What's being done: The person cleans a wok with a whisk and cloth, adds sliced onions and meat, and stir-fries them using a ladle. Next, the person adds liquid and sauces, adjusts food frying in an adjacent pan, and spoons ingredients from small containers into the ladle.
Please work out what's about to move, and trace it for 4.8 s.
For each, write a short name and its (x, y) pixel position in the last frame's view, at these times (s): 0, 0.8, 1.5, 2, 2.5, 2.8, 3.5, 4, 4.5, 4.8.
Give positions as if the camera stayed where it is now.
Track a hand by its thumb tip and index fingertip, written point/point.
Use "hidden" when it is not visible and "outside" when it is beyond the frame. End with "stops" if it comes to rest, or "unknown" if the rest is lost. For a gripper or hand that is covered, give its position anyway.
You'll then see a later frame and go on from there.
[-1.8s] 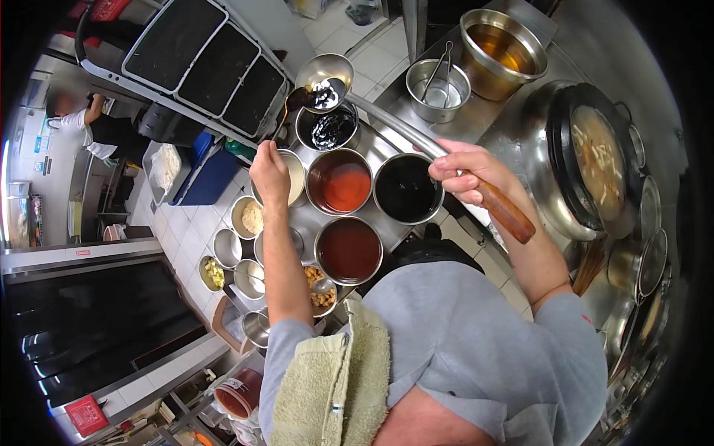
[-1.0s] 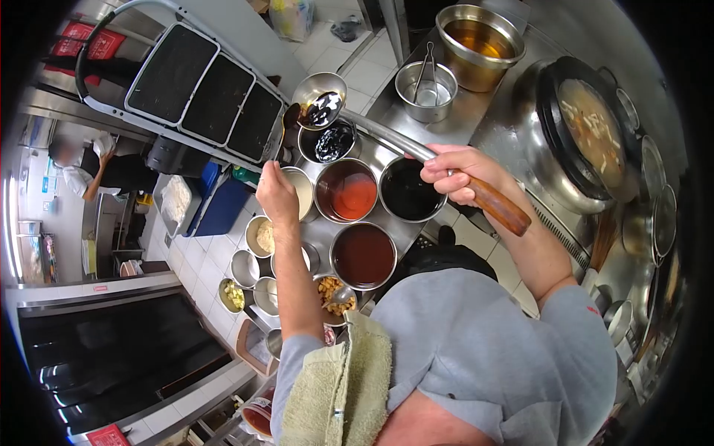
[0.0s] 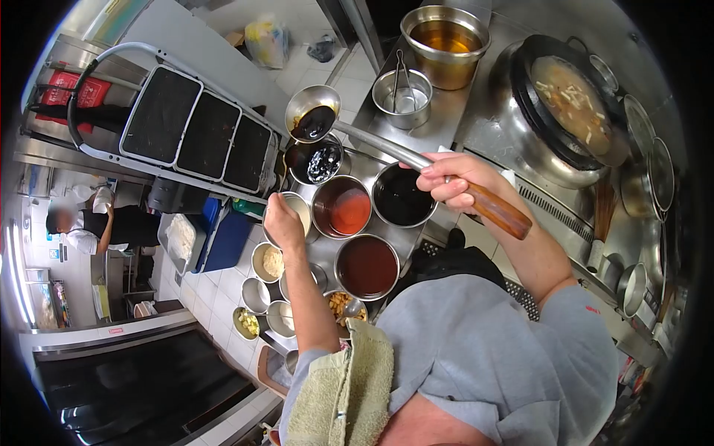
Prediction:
long steel ladle with wooden handle: (398, 153) (626, 155) (626, 156) (648, 156) (622, 179) (624, 159) (612, 166) stops
sauce-coated metal spoon: (286, 176) (344, 155) (341, 170) (341, 170) (341, 170) (341, 170) hidden hidden hidden hidden
left hand: (281, 192)/(281, 196) (383, 155)/(365, 142) (483, 252)/(474, 244) (436, 278)/(431, 274) (434, 262)/(430, 258) (438, 265)/(436, 260) (574, 315)/(569, 310) (659, 327)/(660, 317) unknown
right hand: (428, 169)/(416, 169) (629, 189)/(624, 172) (640, 168)/(631, 166) (650, 182)/(648, 176) (626, 210)/(624, 184) (623, 186)/(627, 166) unknown

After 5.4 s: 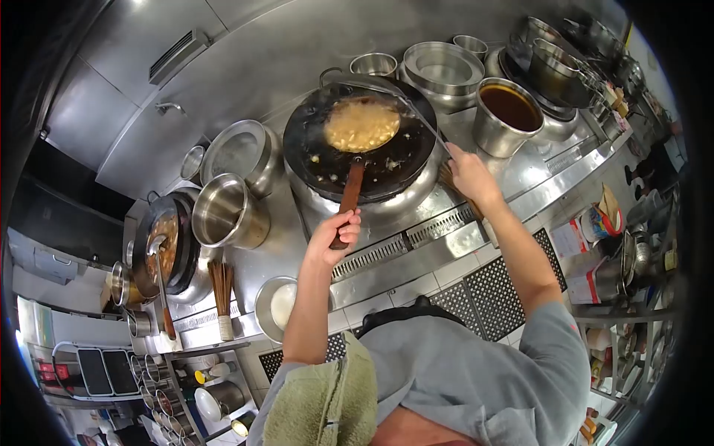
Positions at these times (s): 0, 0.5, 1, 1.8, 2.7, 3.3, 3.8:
wire mesh strainer with metal handle: (395, 96) (387, 134) (396, 131) (396, 131) (396, 131) (396, 131) (384, 137)
left hand: (349, 211)/(356, 211) (343, 217)/(351, 215) (320, 228)/(346, 225) (321, 240)/(340, 233) (322, 240)/(341, 233) (317, 237)/(336, 230) (340, 203)/(354, 203)
right hand: (454, 161)/(450, 142) (443, 234)/(448, 215) (463, 261)/(466, 263) (457, 253)/(459, 256) (459, 254)/(460, 258) (459, 284)/(461, 284) (451, 204)/(456, 178)

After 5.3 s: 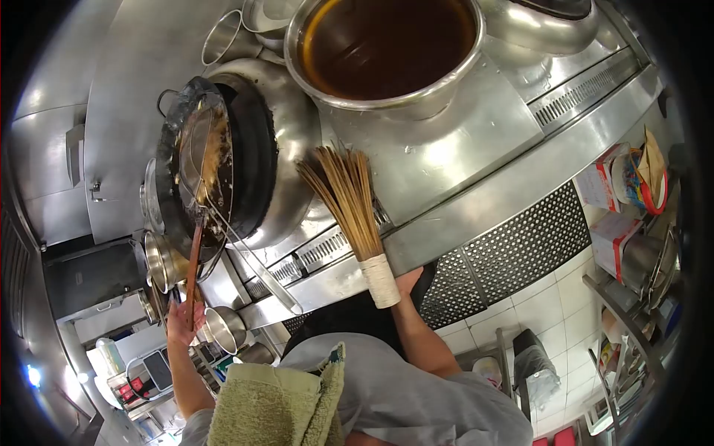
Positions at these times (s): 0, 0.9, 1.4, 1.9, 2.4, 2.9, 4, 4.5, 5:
wire mesh strainer with metal handle: (210, 195) (210, 195) (210, 195) (210, 195) (210, 195) (210, 195) (210, 195) (167, 197) (145, 202)
left hand: (171, 299)/(192, 298) (176, 309)/(195, 308) (180, 308)/(199, 309) (182, 306)/(200, 308) (185, 305)/(203, 308) (184, 305)/(202, 308) (176, 296)/(197, 292) (190, 302)/(191, 299) (190, 302)/(192, 296)
right hand: (404, 251)/(400, 244) (399, 249)/(399, 243) (401, 250)/(400, 243) (402, 250)/(401, 242) (404, 251)/(404, 243) (405, 250)/(403, 244) (410, 352)/(412, 352) (230, 290)/(201, 263) (222, 302)/(204, 271)

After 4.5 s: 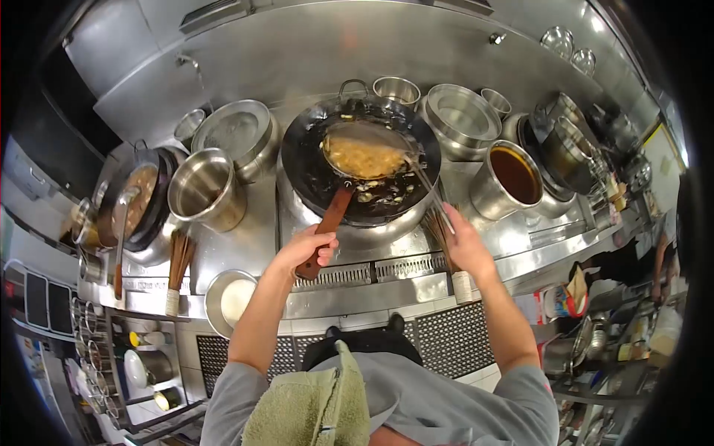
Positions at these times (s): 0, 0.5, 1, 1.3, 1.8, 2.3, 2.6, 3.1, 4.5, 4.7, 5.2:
long steel ladle with wooden handle: (121, 243) (121, 243) (121, 243) (121, 243) (121, 243) (121, 243) (121, 243) (132, 249) (75, 381) (91, 429) (106, 440)
wire mesh strainer with metal handle: (402, 151) (413, 139) (433, 130) (418, 135) (402, 128) (373, 168) (244, 333) hidden hidden hidden hidden
left hand: (332, 235)/(331, 234) (322, 237)/(322, 234) (330, 231)/(334, 229) (334, 236)/(336, 234) (338, 230)/(343, 231) (264, 308)/(296, 308) (209, 392)/(219, 384) (136, 402)/(137, 397) (68, 381)/(71, 381) (84, 421)/(85, 423) (105, 442)/(107, 440)
right hand: (449, 234)/(446, 206) (460, 234)/(454, 211) (469, 211)/(466, 190) (460, 208)/(454, 190) (462, 192)/(452, 171) (435, 236)/(440, 210) (229, 363)/(215, 339) (110, 258)/(122, 263) (71, 379)/(78, 385) (86, 395)/(87, 391) (86, 390)/(88, 388)

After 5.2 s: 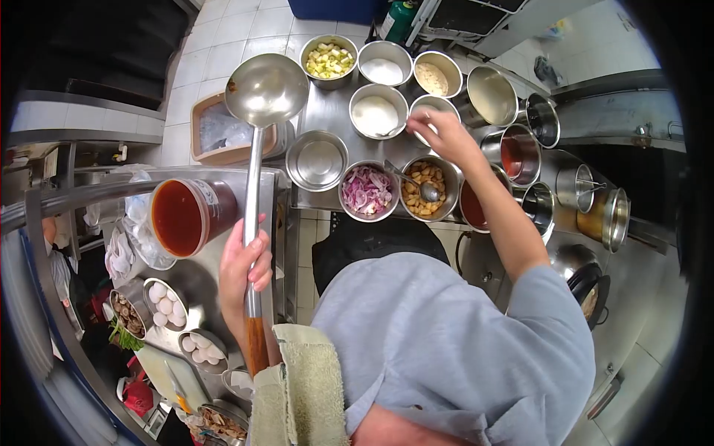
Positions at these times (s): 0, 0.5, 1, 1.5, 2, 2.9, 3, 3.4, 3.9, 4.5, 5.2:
long steel ladle with wooden handle: (253, 196) (264, 197) (283, 202) (263, 201) (266, 200) (277, 200) (276, 199) (281, 204) (301, 206) (309, 178) (310, 190)
small metal seasoning spoon: (398, 128) (409, 119) (405, 114) (409, 126) (402, 116) (402, 117) (402, 117) (407, 117) (403, 89) (459, 123) (448, 125)
left hand: (258, 238)/(261, 214) (281, 237)/(272, 216) (297, 246)/(290, 224) (276, 242)/(272, 222) (276, 243)/(273, 221) (283, 247)/(283, 221) (284, 247)/(284, 221) (291, 248)/(289, 224) (306, 245)/(309, 222) (304, 238)/(304, 210) (304, 255)/(300, 226)
right hand: (411, 117)/(413, 119) (424, 126)/(419, 122) (428, 111)/(418, 114) (424, 143)/(419, 138) (425, 116)/(416, 115) (423, 116)/(417, 114) (424, 116)/(416, 115) (437, 111)/(426, 112) (429, 99)/(423, 94) (477, 126)/(469, 126) (474, 126)/(463, 125)

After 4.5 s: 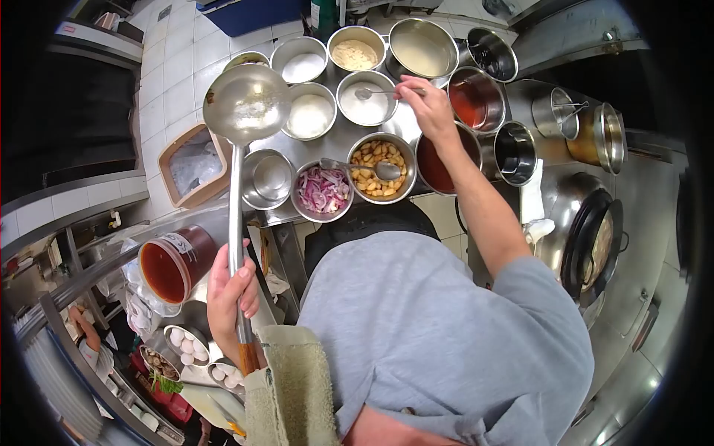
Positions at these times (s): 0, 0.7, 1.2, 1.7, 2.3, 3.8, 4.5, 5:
long steel ladle with wooden handle: (235, 212) (240, 222) (261, 236) (250, 227) (247, 227) (255, 243) (235, 228) (240, 215)
small metal seasoning spoon: (385, 93) (379, 98) (349, 86) (381, 94) (383, 95) (347, 100) (376, 52) (375, 56)
left hand: (247, 267)/(246, 239) (253, 282)/(248, 254) (268, 280)/(268, 252) (260, 285)/(258, 258) (257, 285)/(256, 256) (261, 278)/(265, 251) (252, 284)/(247, 257) (254, 275)/(252, 247)
right hand: (405, 89)/(398, 91) (406, 88)/(396, 91) (390, 80)/(375, 80) (398, 89)/(393, 90) (401, 98)/(396, 96) (406, 104)/(389, 103) (390, 47)/(384, 49) (394, 50)/(385, 55)

